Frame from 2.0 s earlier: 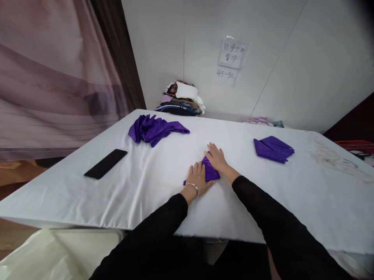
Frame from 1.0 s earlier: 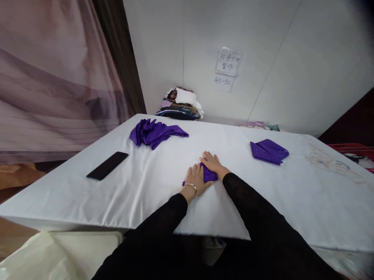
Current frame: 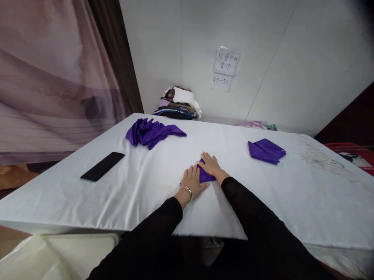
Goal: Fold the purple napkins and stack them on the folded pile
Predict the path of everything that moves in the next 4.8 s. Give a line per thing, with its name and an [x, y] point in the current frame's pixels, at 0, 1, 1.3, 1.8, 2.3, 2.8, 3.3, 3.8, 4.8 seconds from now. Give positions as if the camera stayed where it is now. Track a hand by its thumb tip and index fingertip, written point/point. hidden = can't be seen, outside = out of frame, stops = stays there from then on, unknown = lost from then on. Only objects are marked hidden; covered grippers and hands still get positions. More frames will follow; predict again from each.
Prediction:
left hand: [209, 183]/[199, 168] [195, 197]/[188, 179] [202, 183]/[193, 170] [210, 178]/[200, 164] unknown
right hand: [198, 162]/[200, 154] [198, 161]/[200, 154] [198, 161]/[200, 155] [200, 161]/[200, 154] [199, 157]/[200, 151] [198, 155]/[200, 149] [199, 153]/[201, 148] [207, 159]/[206, 154] [201, 155]/[203, 149]

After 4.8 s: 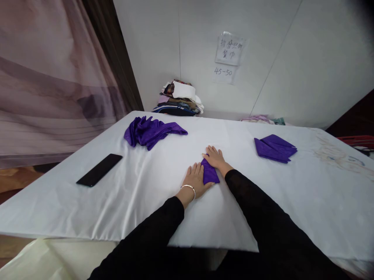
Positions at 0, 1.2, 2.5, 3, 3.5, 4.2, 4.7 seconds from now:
left hand: [214, 182]/[203, 166] [214, 182]/[204, 165] [212, 183]/[203, 166] [195, 194]/[188, 176] [211, 184]/[202, 167] stops
right hand: [204, 154]/[206, 148] [210, 173]/[208, 163] [204, 169]/[206, 160] [203, 170]/[205, 160] [204, 170]/[206, 160] [200, 164]/[204, 154] [200, 158]/[205, 150]

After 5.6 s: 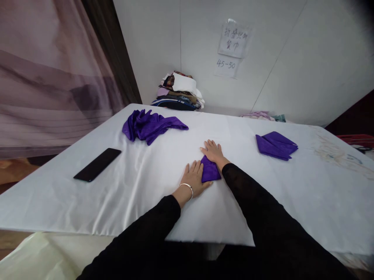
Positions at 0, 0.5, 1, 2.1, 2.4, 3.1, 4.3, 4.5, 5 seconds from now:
right hand: [201, 148]/[204, 142] [205, 144]/[206, 140] [219, 153]/[215, 149] [206, 160]/[205, 153] [206, 158]/[206, 151] [221, 152]/[218, 146] [207, 161]/[207, 152] [207, 158]/[208, 150] [210, 162]/[207, 156]

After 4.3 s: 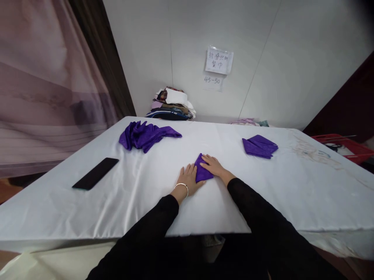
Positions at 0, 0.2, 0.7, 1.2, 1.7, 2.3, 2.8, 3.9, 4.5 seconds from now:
right hand: [200, 164]/[200, 157] [200, 161]/[201, 155] [202, 164]/[200, 159] [203, 162]/[202, 158] [202, 169]/[200, 162] [192, 169]/[191, 161] [193, 160]/[195, 154] [199, 168]/[198, 162] [200, 173]/[198, 165]

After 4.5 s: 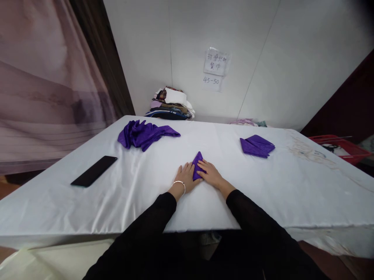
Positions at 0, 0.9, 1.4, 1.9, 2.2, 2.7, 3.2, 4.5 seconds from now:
right hand: [197, 172]/[196, 164] [198, 171]/[196, 165] [197, 171]/[196, 164] [196, 168]/[195, 159] [197, 165]/[197, 157] [195, 159]/[196, 152] [203, 150]/[202, 147] [203, 161]/[200, 159]

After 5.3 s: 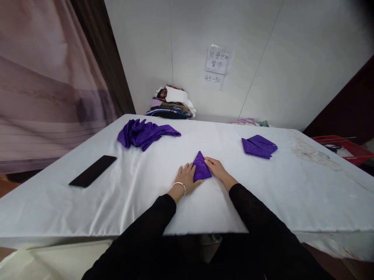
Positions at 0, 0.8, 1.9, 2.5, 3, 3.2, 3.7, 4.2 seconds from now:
right hand: [205, 161]/[202, 158] [206, 160]/[203, 159] [206, 161]/[202, 160] [196, 169]/[195, 161] [197, 158]/[199, 151] [196, 160]/[198, 152] [198, 158]/[199, 152] [210, 179]/[207, 167]

